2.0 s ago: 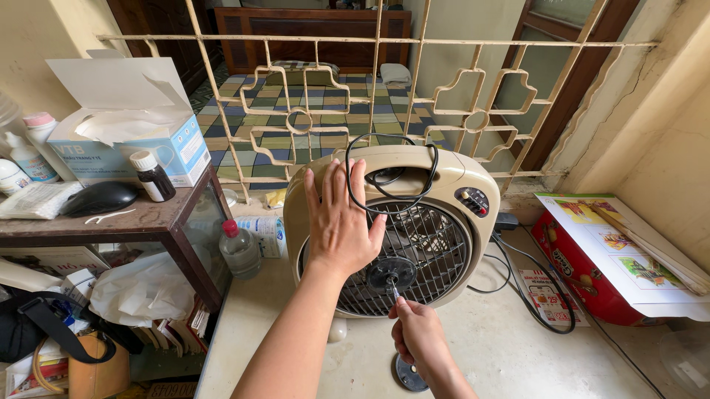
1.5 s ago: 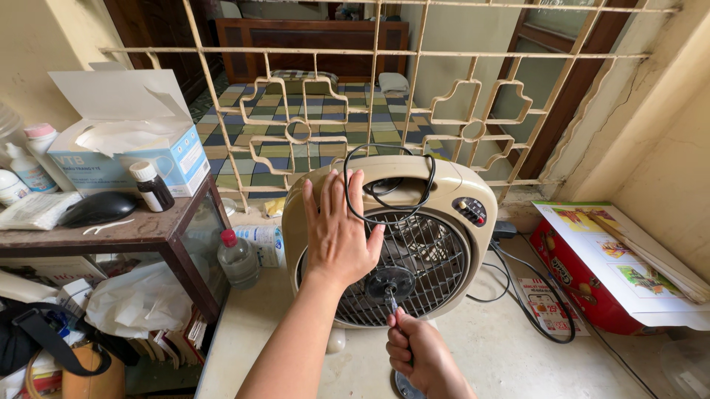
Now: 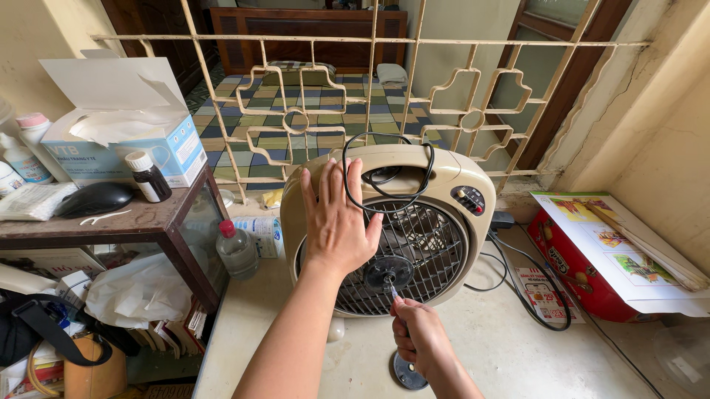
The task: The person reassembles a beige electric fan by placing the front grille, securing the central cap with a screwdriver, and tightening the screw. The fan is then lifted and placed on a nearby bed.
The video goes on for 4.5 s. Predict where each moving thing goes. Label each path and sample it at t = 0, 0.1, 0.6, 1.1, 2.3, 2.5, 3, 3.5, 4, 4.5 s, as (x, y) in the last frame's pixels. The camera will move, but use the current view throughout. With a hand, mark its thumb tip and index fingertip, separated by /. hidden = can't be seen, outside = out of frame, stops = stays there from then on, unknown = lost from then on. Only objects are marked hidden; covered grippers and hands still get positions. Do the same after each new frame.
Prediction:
green-handled screwdriver: (395, 297) (395, 297) (391, 300) (397, 294) (482, 320) (471, 334) (477, 325) (481, 317) (481, 306) (479, 303)
right hand: (398, 298)/(396, 314) (398, 299)/(396, 314) (392, 302)/(388, 318) (397, 299)/(388, 311) (478, 330)/(481, 330) (468, 341)/(473, 340) (475, 341)/(479, 337) (482, 334)/(489, 324) (491, 328)/(486, 322) (484, 324)/(483, 313)

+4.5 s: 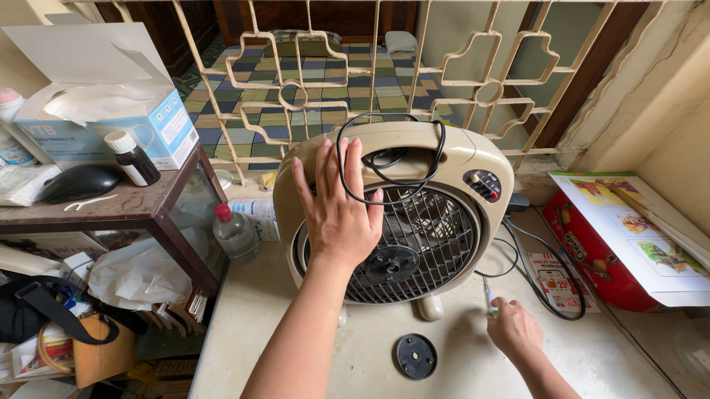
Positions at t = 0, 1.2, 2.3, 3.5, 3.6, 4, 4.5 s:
green-handled screwdriver: (489, 299) (494, 320) stops
round black fan cap: (415, 356) (408, 353) (376, 309) (399, 272) stops
right hand: (494, 317)/(494, 305) (392, 361)/(418, 326) (366, 309)/(370, 286) (389, 298)/(401, 255) (391, 296)/(402, 255) (391, 292)/(401, 253) (390, 291)/(395, 253)

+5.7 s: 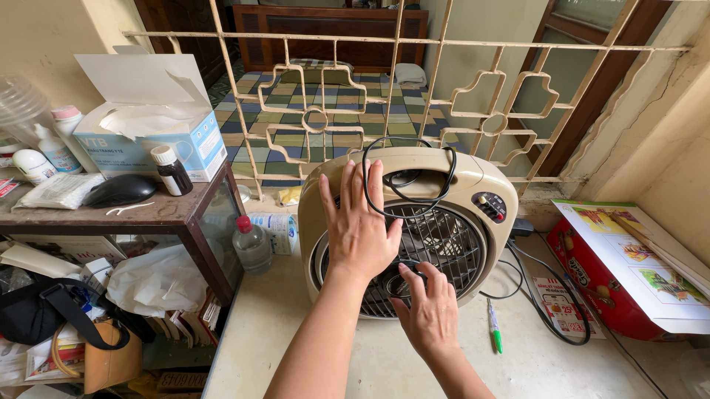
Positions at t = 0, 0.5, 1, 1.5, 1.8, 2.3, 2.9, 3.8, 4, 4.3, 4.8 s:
right hand: (394, 302)/(405, 266) (384, 296)/(422, 269) (383, 298)/(424, 268) (391, 300)/(420, 268) (392, 301)/(416, 265) (392, 301)/(425, 268) (390, 313)/(445, 266) (379, 299)/(457, 257) (379, 305)/(447, 259) (385, 299)/(431, 257) (389, 299)/(433, 253)

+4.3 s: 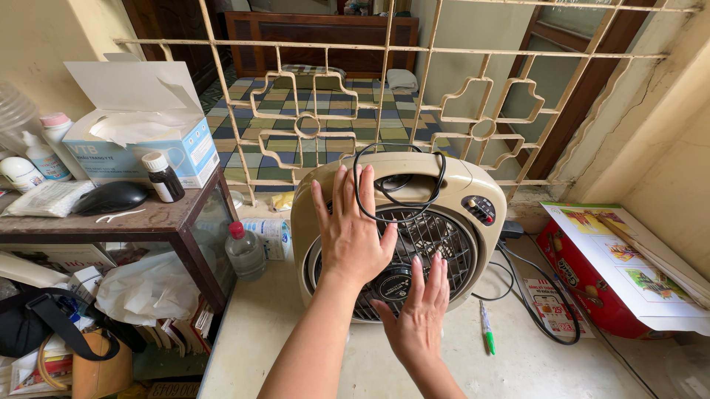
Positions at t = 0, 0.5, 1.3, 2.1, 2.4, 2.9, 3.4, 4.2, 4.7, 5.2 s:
black power cord: (401, 219) (401, 219) (401, 219) (401, 219) (401, 219) (401, 219) (401, 219) (401, 219) (398, 157) (407, 161)
left hand: (393, 222)/(364, 166) (387, 227)/(360, 168) (378, 322)/(366, 273) (271, 292)/(244, 286) (290, 232)/(245, 214) (400, 218)/(379, 168) (404, 202)/(381, 158) (401, 186)/(385, 146) (405, 186)/(389, 144) (408, 188)/(391, 147)
right hand: (375, 304)/(419, 261) (379, 305)/(421, 258) (406, 303)/(426, 266) (440, 284)/(453, 261) (475, 260)/(483, 244) (505, 252)/(507, 247) (486, 289)/(470, 294) (474, 264)/(474, 261) (487, 251)/(490, 249) (488, 182)/(487, 173)

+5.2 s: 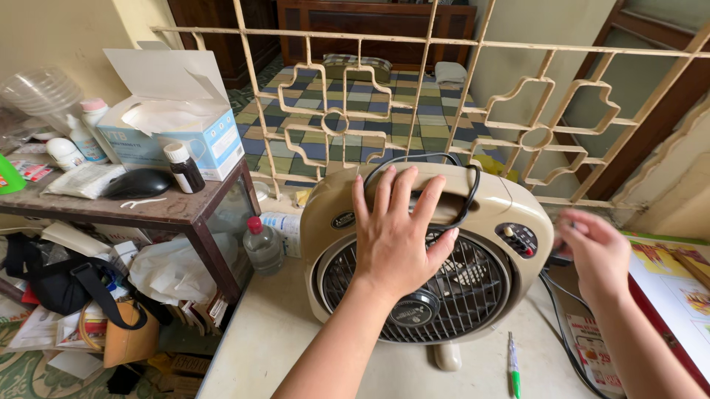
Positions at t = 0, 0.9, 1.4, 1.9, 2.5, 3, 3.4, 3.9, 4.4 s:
beige electric fan: (423, 257) (423, 257) (423, 257) (423, 257) (425, 273) (423, 273) (398, 286) (289, 282) (90, 310)
round black fan cap: (413, 310) (413, 310) (413, 310) (413, 310) (417, 333) (410, 336) (387, 353) (294, 356) (123, 394)
black power cord: (450, 226) (449, 230) (442, 235) (441, 230) (440, 233) (431, 239) (404, 229) (271, 195) (83, 203)
left hand: (454, 230)/(439, 177) (428, 233)/(424, 176) (409, 228)/(421, 182) (418, 222)/(422, 188) (410, 232)/(403, 195) (394, 225)/(404, 190) (355, 224)/(373, 186) (163, 233)/(183, 193) outside
right hand: (562, 226)/(562, 214) (456, 250)/(450, 164) (435, 252)/(438, 173) (447, 229)/(443, 175) (459, 231)/(444, 189) (451, 241)/(437, 193) (412, 234)/(395, 188) (237, 227)/(199, 180) outside

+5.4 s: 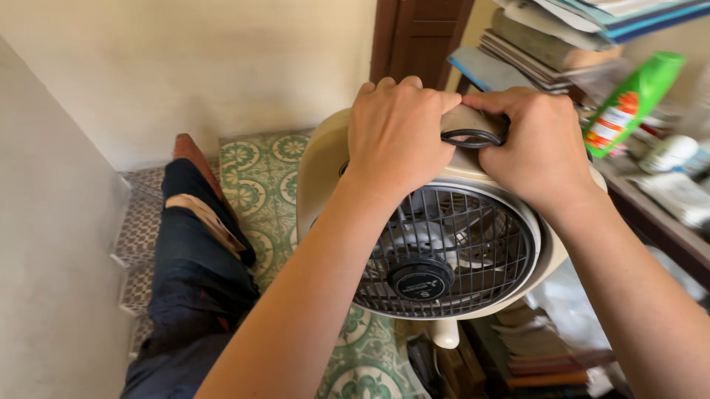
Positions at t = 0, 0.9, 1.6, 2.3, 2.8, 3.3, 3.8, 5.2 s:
beige electric fan: (444, 219) (367, 131) (321, 90) (346, 56) (352, 44) (350, 31) (370, 18) (490, 6)
round black fan cap: (420, 283) (360, 179) (316, 129) (338, 90) (344, 75) (336, 57) (354, 40) (467, 26)
black power cord: (468, 139) (371, 87) (330, 57) (352, 28) (360, 19) (368, 12) (389, 1) outside
left hand: (442, 133)/(453, 98) (349, 87)/(359, 57) (309, 57)/(319, 33) (337, 32)/(345, 8) (347, 19)/outside (357, 10)/outside (379, 0)/outside outside
right hand: (485, 142)/(465, 98) (382, 86)/(367, 56) (342, 59)/(326, 31) (362, 31)/(350, 6) (371, 22)/outside (378, 15)/outside (398, 3)/outside (520, 0)/outside

